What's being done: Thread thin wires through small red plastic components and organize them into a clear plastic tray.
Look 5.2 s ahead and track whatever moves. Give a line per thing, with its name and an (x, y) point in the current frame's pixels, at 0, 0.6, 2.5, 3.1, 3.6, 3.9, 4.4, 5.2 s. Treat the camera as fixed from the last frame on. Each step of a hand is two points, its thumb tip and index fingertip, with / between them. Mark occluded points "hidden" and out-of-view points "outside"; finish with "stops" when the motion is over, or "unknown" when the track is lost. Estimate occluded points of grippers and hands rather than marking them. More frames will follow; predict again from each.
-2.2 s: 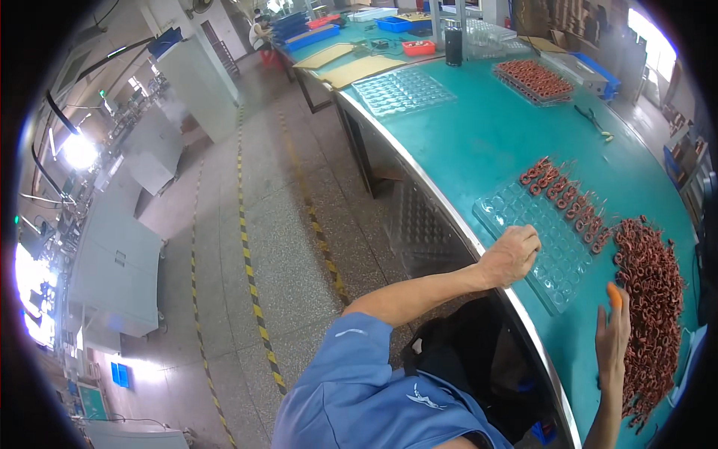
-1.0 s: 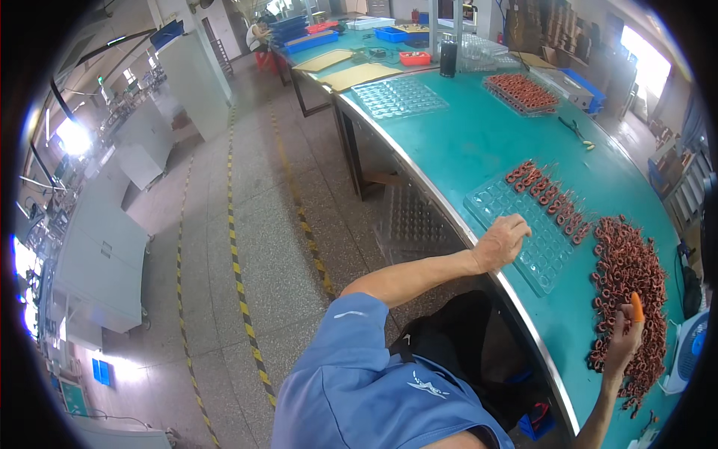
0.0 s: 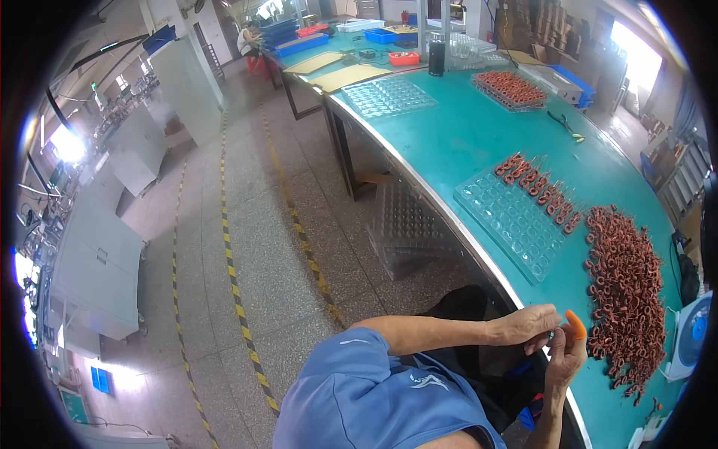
red wire-wound ring coil: (555, 327) (551, 334) (557, 297) (541, 303) (534, 323) (539, 307) (548, 313) (552, 310)
left hand: (558, 315)/(551, 331) (554, 345)/(555, 334) (541, 303)/(549, 293) (543, 313)/(548, 306) (536, 326)/(541, 324) (527, 317)/(531, 314) (531, 318)/(536, 318) (538, 316)/(541, 307)
right hand: (558, 331)/(564, 319) (568, 332)/(559, 326) (558, 307)/(551, 301) (568, 316)/(552, 316) (562, 317)/(553, 318) (557, 310)/(548, 308) (553, 319)/(549, 314) (557, 322)/(541, 324)

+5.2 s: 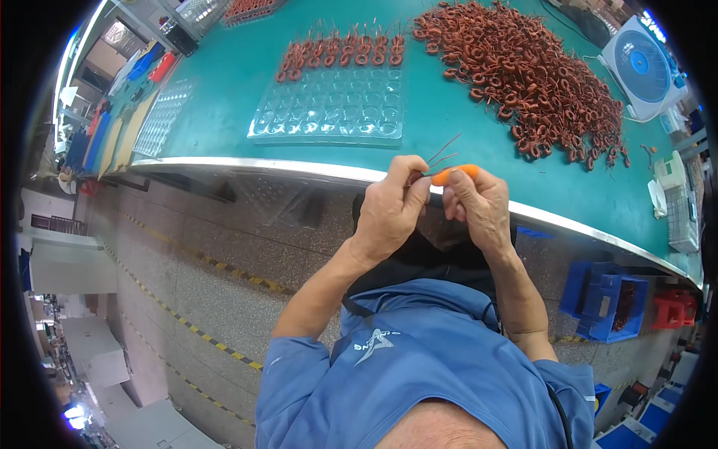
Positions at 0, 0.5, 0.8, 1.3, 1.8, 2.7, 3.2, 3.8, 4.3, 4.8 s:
red wire-wound ring coil: (415, 178) (426, 182) (424, 180) (426, 174) (350, 59) (313, 70) stops
red wire-wound ring coil: hidden hidden hidden hidden hidden hidden hidden (467, 100) (475, 120) (507, 121)
left hand: (426, 179)/(423, 165) (434, 200)/(428, 178) (417, 177)/(429, 171) (426, 174)/(432, 171) (346, 115)/(338, 100) (466, 270)/(471, 265) (487, 431)/(514, 427) (470, 111)/(461, 87) (479, 123)/(478, 111) (506, 123)/(507, 110)
right hand: (456, 167)/(442, 179) (448, 181)/(447, 188) (452, 171)/(448, 185) (444, 159)/(438, 168) (365, 47)/(365, 52) (480, 138)/(474, 125) (497, 110)/(497, 102) (493, 90)/(492, 89) (485, 97)/(472, 99) (527, 130)/(529, 124)

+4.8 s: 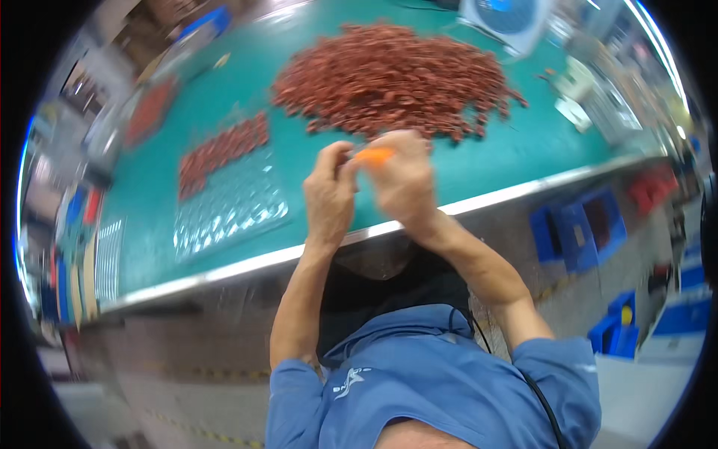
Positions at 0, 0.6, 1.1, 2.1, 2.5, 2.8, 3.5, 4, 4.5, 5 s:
red wire-wound ring coil: (343, 164) (312, 196) (301, 204) (322, 222) (314, 228) (316, 228) (321, 224) (323, 233) (318, 227) (312, 234)
left hand: (344, 165)/(342, 151) (313, 189)/(317, 187) (309, 206)/(305, 191) (328, 224)/(329, 212) (322, 228)/(328, 218) (319, 227)/(331, 222) (329, 235)/(323, 214) (322, 248)/(321, 236) (319, 233)/(320, 221) (301, 235)/(312, 223)
right hand: (362, 160)/(361, 154) (335, 165)/(333, 168) (331, 179)/(323, 191) (336, 185)/(334, 199) (332, 198)/(327, 202) (333, 199)/(323, 197) (338, 200)/(336, 216) (332, 219)/(339, 228) (329, 205)/(331, 215) (325, 219)/(324, 223)

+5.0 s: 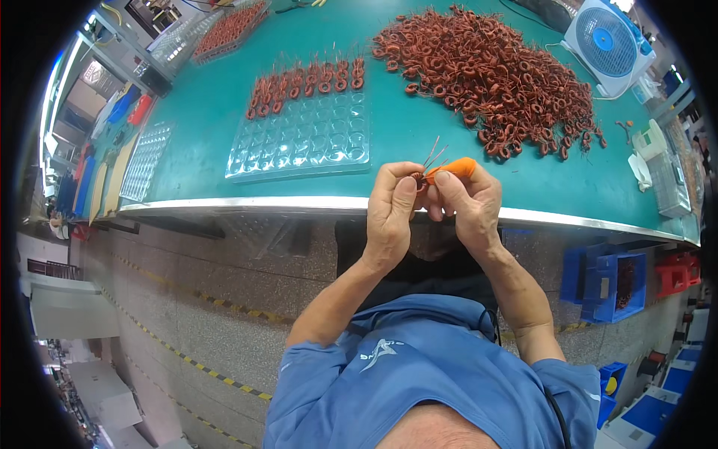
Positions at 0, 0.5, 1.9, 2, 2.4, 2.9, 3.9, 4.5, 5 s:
red wire-wound ring coil: (418, 182) (416, 180) (415, 174) (412, 175) (414, 180) (412, 183) (424, 188) (347, 156) (276, 97)
left hand: (409, 179)/(422, 172) (427, 184)/(420, 170) (430, 179)/(425, 166) (429, 183)/(425, 168) (425, 187)/(426, 173) (426, 192)/(420, 173) (423, 188)/(432, 187) (357, 152)/(358, 145) (279, 93)/(278, 93)
right hand: (440, 173)/(434, 177) (430, 169)/(431, 167) (464, 163)/(474, 161) (456, 166)/(464, 155) (436, 194)/(441, 185) (427, 168)/(432, 159) (441, 173)/(430, 166) (453, 181)/(440, 178) (472, 219)/(471, 208)

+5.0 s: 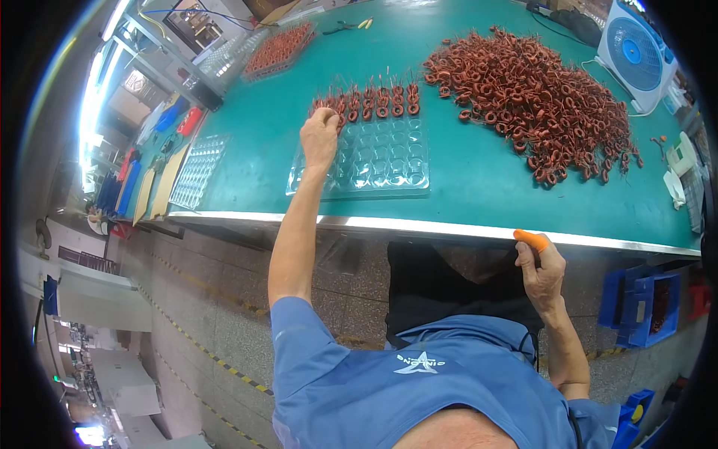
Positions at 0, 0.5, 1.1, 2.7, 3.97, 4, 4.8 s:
red wire-wound ring coil: (333, 120) (341, 120) (350, 127) stops
left hand: (336, 116)/(335, 115) (346, 118)/(342, 113) (503, 237)/(504, 228) (492, 241)/(500, 237) (435, 184)/(433, 175) (433, 183)/(431, 173) (462, 168)/(477, 187)
right hand: (521, 244)/(520, 233) (514, 246)/(508, 220) (491, 256)/(504, 200) (505, 264)/(484, 226) (478, 122)/(474, 116) (477, 120)/(472, 114) (480, 191)/(476, 178)

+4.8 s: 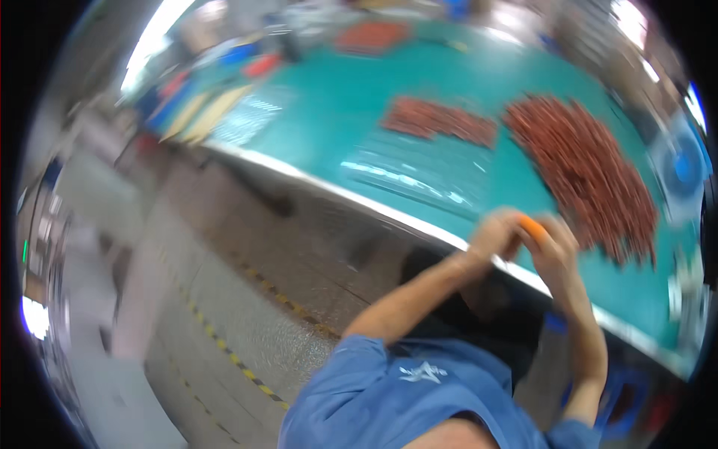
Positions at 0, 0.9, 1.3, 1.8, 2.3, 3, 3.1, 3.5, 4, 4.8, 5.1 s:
red wire-wound ring coil: hidden (532, 240) (534, 239) (502, 226) (505, 239) (507, 255) (508, 258) (513, 272) (510, 280) (501, 254) (512, 264)
left hand: (519, 210)/(523, 231) (543, 245)/(542, 234) (546, 240)/(543, 245) (515, 236)/(520, 219) (515, 247)/(517, 234) (516, 254)/(520, 252) (517, 259)/(522, 258) (519, 269)/(527, 270) (517, 282)/(520, 273) (510, 257)/(510, 244) (508, 276)/(515, 263)
right hand: (528, 235)/(530, 223) (560, 235)/(558, 233) (566, 236)/(554, 231) (536, 237)/(525, 229) (545, 237)/(528, 242) (529, 257)/(526, 253) (531, 262)/(530, 257) (539, 269)/(535, 266) (542, 262)/(526, 263) (534, 260)/(529, 263) (530, 261)/(518, 271)

